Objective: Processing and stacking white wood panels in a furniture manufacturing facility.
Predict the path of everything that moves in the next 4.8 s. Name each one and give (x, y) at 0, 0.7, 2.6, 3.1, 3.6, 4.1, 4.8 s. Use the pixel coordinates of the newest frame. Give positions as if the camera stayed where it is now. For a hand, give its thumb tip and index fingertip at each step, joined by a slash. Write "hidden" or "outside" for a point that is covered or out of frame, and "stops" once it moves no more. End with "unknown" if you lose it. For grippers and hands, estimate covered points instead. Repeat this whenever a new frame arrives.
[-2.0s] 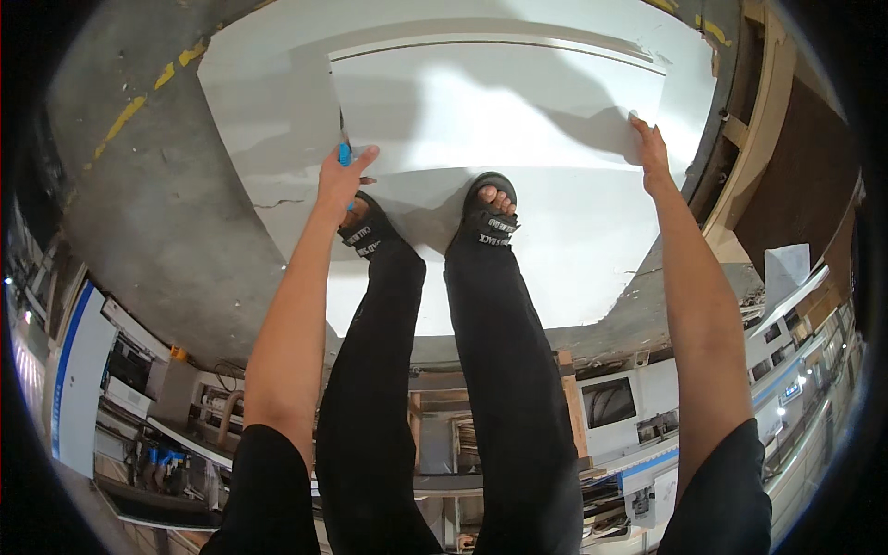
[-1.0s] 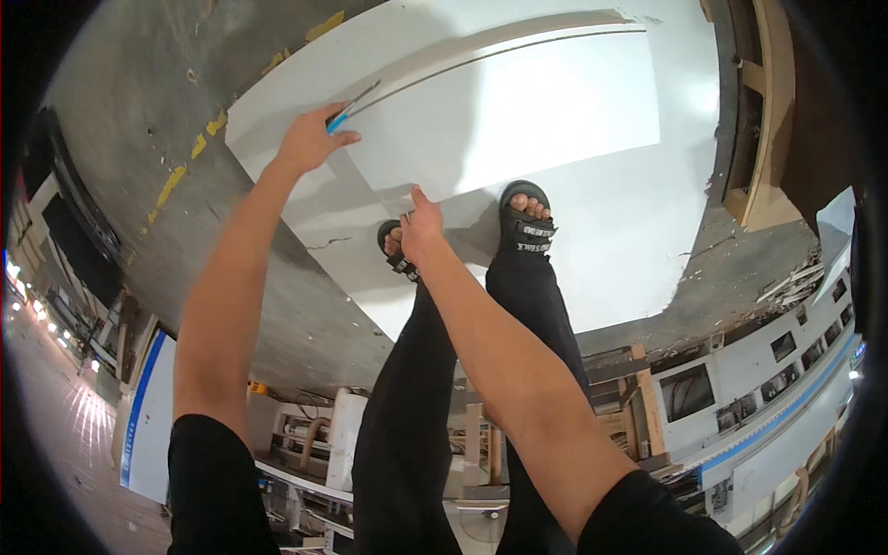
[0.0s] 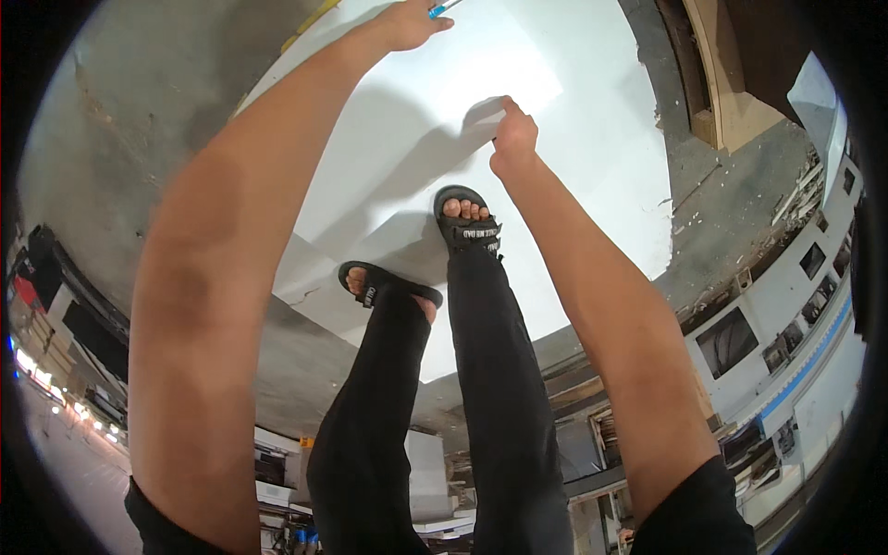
blue utility knife: (440, 10) (279, 480) (665, 472) (682, 413) (647, 467) stops
pair of white wood panels: hidden hidden (551, 512) (551, 512) (551, 512) (554, 512) (545, 492)
left hand: (451, 22)/(430, 17) (293, 479)/(279, 471) (664, 442)/(669, 426) (672, 393)/(679, 379) (647, 449)/(652, 443) (571, 467)/(573, 457) (545, 486)/(557, 478)
right hand: (505, 95)/(501, 108) (517, 414)/(515, 410) (461, 454)/(459, 447) (502, 431)/(500, 427) (522, 490)/(515, 484) (518, 508)/(506, 511) (523, 492)/(509, 496)

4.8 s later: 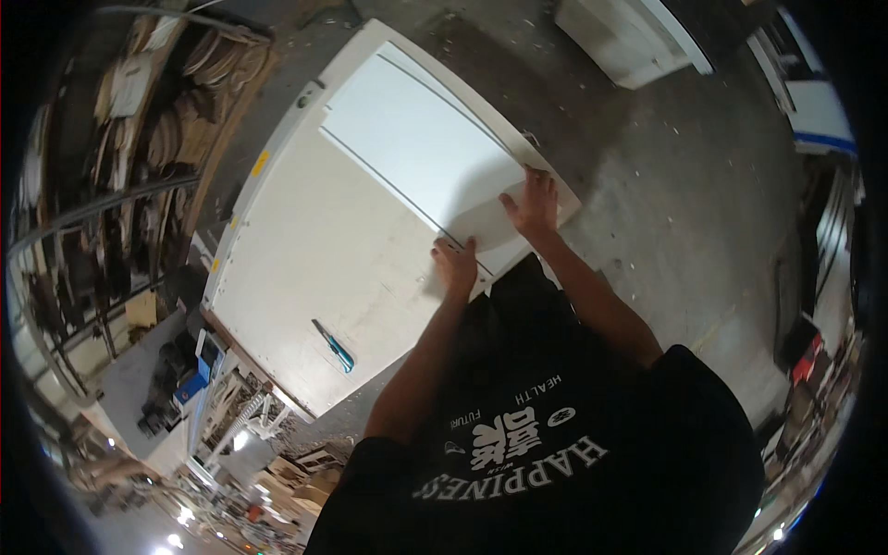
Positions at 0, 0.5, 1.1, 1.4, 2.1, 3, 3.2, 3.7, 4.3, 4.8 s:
blue utility knife: (334, 347) (334, 347) (334, 347) (334, 347) (334, 347) (339, 334) (328, 340) (348, 344) (355, 331) (346, 347)
pair of white wood panels: (433, 155) (482, 190) (429, 225) (400, 267) (395, 302) (333, 354) (331, 354) (331, 356) (334, 358) (325, 361)
left hand: (474, 241)/(448, 242) (511, 294)/(500, 288) (397, 271)/(354, 258) (362, 268)/(334, 254) (362, 305)/(343, 289) (348, 334)/(330, 335) (335, 341)/(328, 336) (352, 345)/(357, 342) (361, 330)/(360, 327) (362, 350)/(355, 350)
right hand: (507, 195)/(530, 163) (565, 231)/(584, 226) (585, 218)/(613, 206) (558, 206)/(581, 187) (589, 199)/(595, 157) (378, 308)/(373, 293) (381, 307)/(376, 293) (382, 310)/(372, 298) stops

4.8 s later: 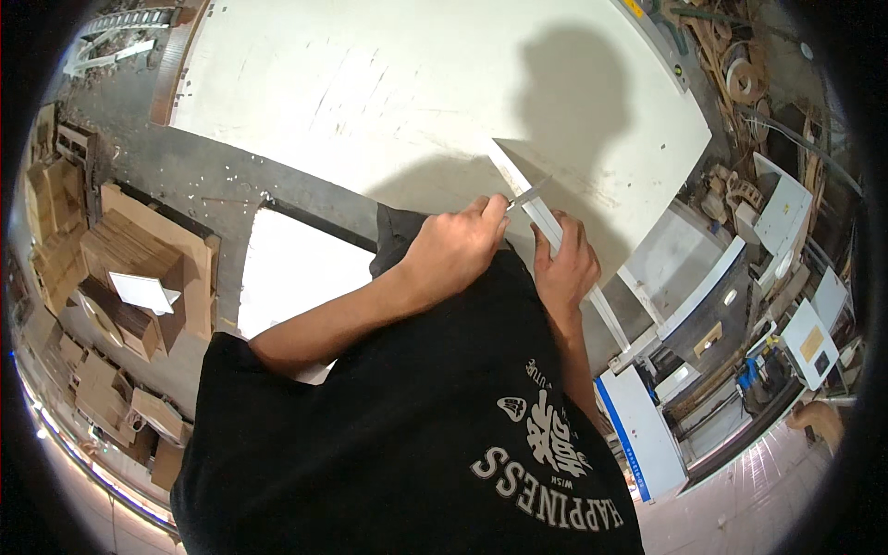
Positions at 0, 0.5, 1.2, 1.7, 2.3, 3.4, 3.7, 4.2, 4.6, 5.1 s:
blue utility knife: (509, 205) (498, 190) (474, 184) (396, 136) stops
pair of white wood panels: (556, 236) (557, 239) (554, 236) (567, 228) (708, 246) (708, 347) (698, 356) (690, 375) (676, 359) (684, 369)
left hand: (502, 225)/(495, 212) (494, 204)/(489, 191) (476, 196)/(468, 184) (490, 172)/(487, 123) (708, 284)/(711, 230) (740, 356)/(674, 384) (733, 365)/(652, 425) (717, 415)/(621, 461) unknown
right hand: (543, 227)/(558, 213) (545, 226)/(560, 213) (543, 226)/(558, 213) (608, 259)/(631, 244) (717, 286)/(726, 254) (699, 346)/(721, 311) (688, 355)/(712, 319) (678, 367)/(707, 337) stops

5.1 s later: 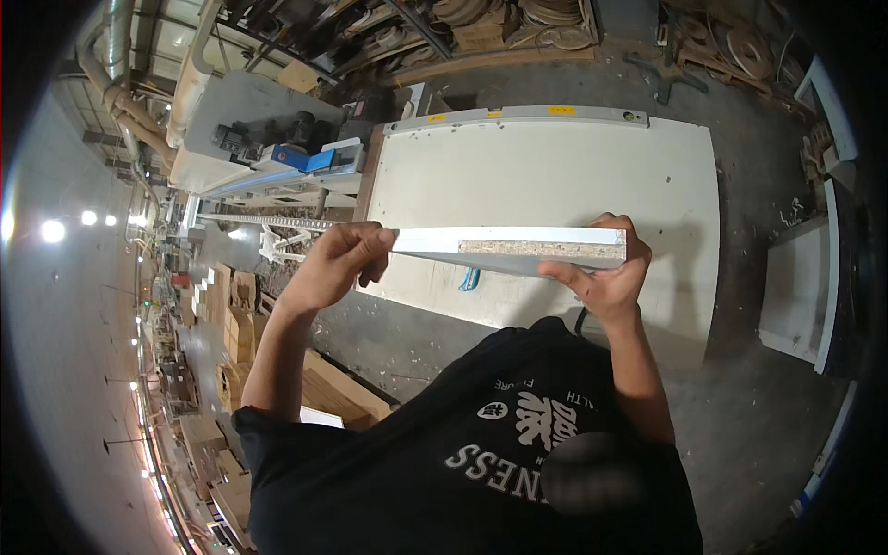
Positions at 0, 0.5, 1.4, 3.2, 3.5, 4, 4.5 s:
pair of white wood panels: (506, 247) (501, 252) (474, 257) (485, 224) (469, 236) (464, 230) (518, 224)
left hand: (389, 233)/(378, 271) (369, 228)/(371, 267) (374, 247)/(363, 285) (375, 178)/(351, 234) (149, 239)/(147, 219) (377, 247)/(359, 243) (521, 269)/(504, 245)
right hand: (542, 267)/(582, 239) (543, 274)/(580, 245) (494, 281)/(493, 218) (459, 240)/(462, 209) (439, 236)/(438, 225) (459, 224)/(458, 207) (482, 211)/(466, 166)

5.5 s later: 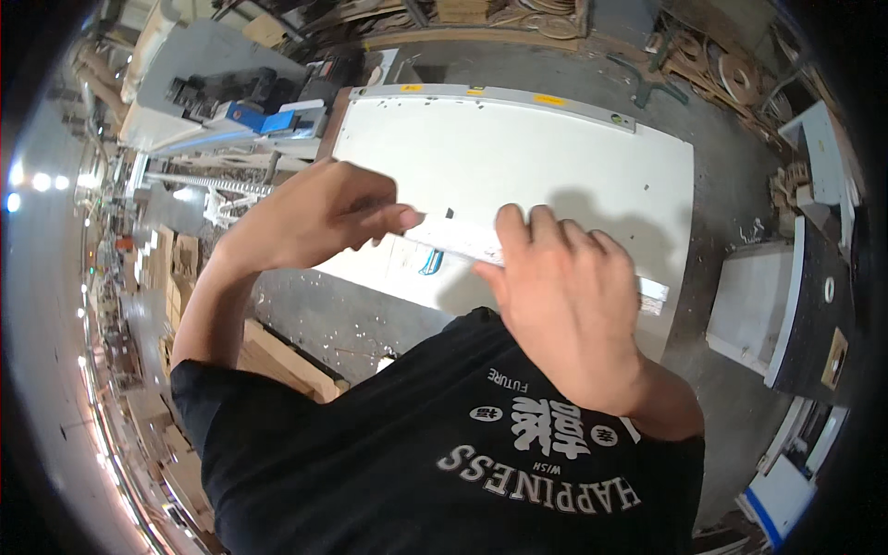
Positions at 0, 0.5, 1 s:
pair of white wood panels: (493, 250) (525, 287) (547, 284)
left hand: (417, 218)/(373, 235) (360, 223)/(341, 239) (344, 202)/(333, 208)
right hand: (498, 272)/(527, 243) (485, 257)/(503, 265) (463, 266)/(473, 236)

